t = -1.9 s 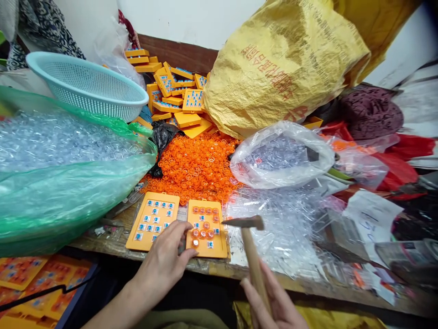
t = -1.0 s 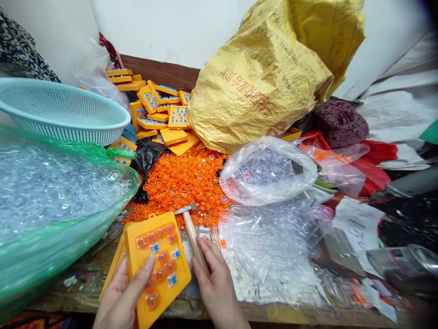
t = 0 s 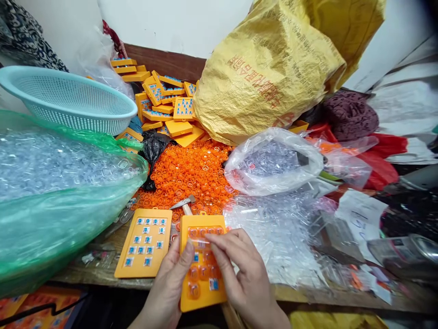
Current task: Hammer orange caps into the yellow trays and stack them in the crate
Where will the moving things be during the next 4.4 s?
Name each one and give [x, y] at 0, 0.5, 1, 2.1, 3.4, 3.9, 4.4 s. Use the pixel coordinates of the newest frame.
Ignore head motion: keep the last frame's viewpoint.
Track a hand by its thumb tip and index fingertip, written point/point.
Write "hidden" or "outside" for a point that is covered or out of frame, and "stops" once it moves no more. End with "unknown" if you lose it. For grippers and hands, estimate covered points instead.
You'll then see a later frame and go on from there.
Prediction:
yellow tray with orange caps: [204, 260] [203, 262] [202, 256] [203, 246] [197, 239] stops
left hand: [193, 238]/[192, 224] [199, 243]/[188, 224] [200, 237]/[191, 223] [213, 269]/[196, 221] [211, 250]/[184, 219] [213, 253]/[190, 222] [213, 260]/[185, 230]
right hand: [217, 250]/[204, 242] [218, 248]/[214, 236] [217, 230]/[219, 217] [231, 285]/[213, 269] [246, 156]/[248, 152] [222, 222]/[224, 213] [213, 250]/[221, 239]

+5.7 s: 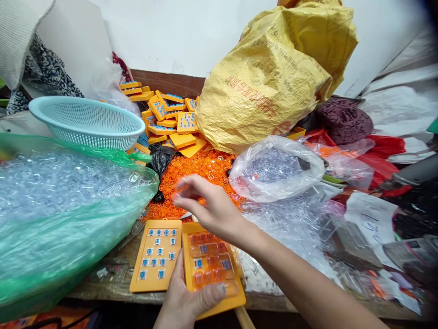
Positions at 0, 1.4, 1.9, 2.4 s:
yellow tray with orange caps: [212, 267] [219, 258] stops
left hand: [217, 274]/[201, 237] [194, 242]/[190, 232] [193, 244]/[188, 230] [195, 247]/[190, 232]
right hand: [173, 202]/[166, 193] [221, 274]/[215, 260] [217, 271]/[213, 263] [216, 263]/[230, 234]

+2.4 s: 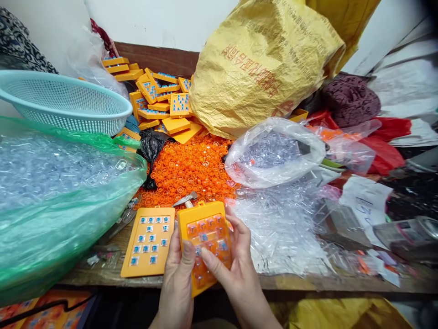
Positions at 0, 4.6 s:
yellow tray with orange caps: [207, 245] [143, 248]
left hand: [185, 234]/[182, 219] [200, 218]/[205, 220]
right hand: [207, 249]/[222, 220] [248, 267]/[248, 246]

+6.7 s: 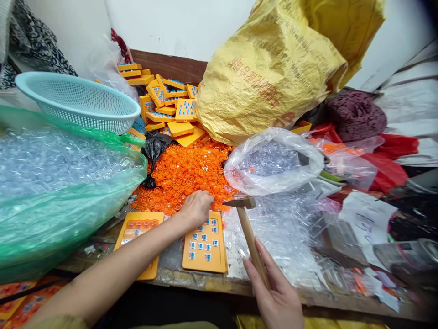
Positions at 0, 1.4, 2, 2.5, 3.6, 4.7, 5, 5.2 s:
wooden-handled hammer: [250, 242] [239, 250] [234, 251] [258, 250] [255, 254] [244, 262] [248, 263] [251, 264]
left hand: [209, 204]/[214, 207] [208, 222]/[210, 193] [206, 224]/[207, 192] [216, 210]/[220, 219] [182, 209]/[185, 209] [180, 231]/[182, 238] [204, 229]/[212, 214] [218, 228]/[226, 209]
right hand: [250, 262]/[253, 241] [245, 276]/[245, 251] [239, 277]/[236, 250] [254, 269]/[259, 250] [248, 279]/[255, 253] [244, 289]/[246, 268] unknown

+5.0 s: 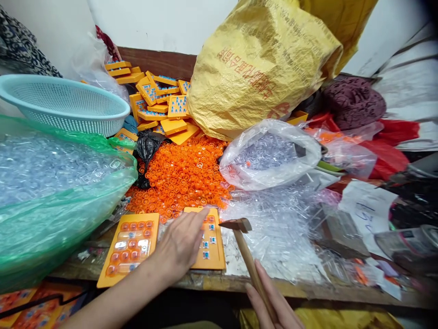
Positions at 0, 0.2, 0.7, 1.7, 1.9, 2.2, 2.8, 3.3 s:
wooden-handled hammer: [245, 261] [248, 262] [262, 257] [245, 244] [250, 245] [245, 264] [244, 264] [247, 261]
left hand: [198, 229]/[206, 213] [213, 227]/[221, 207] [216, 227]/[223, 206] [221, 268]/[238, 246] [214, 242]/[219, 215] [209, 226]/[216, 203] [210, 227]/[207, 198] [210, 228]/[205, 196]

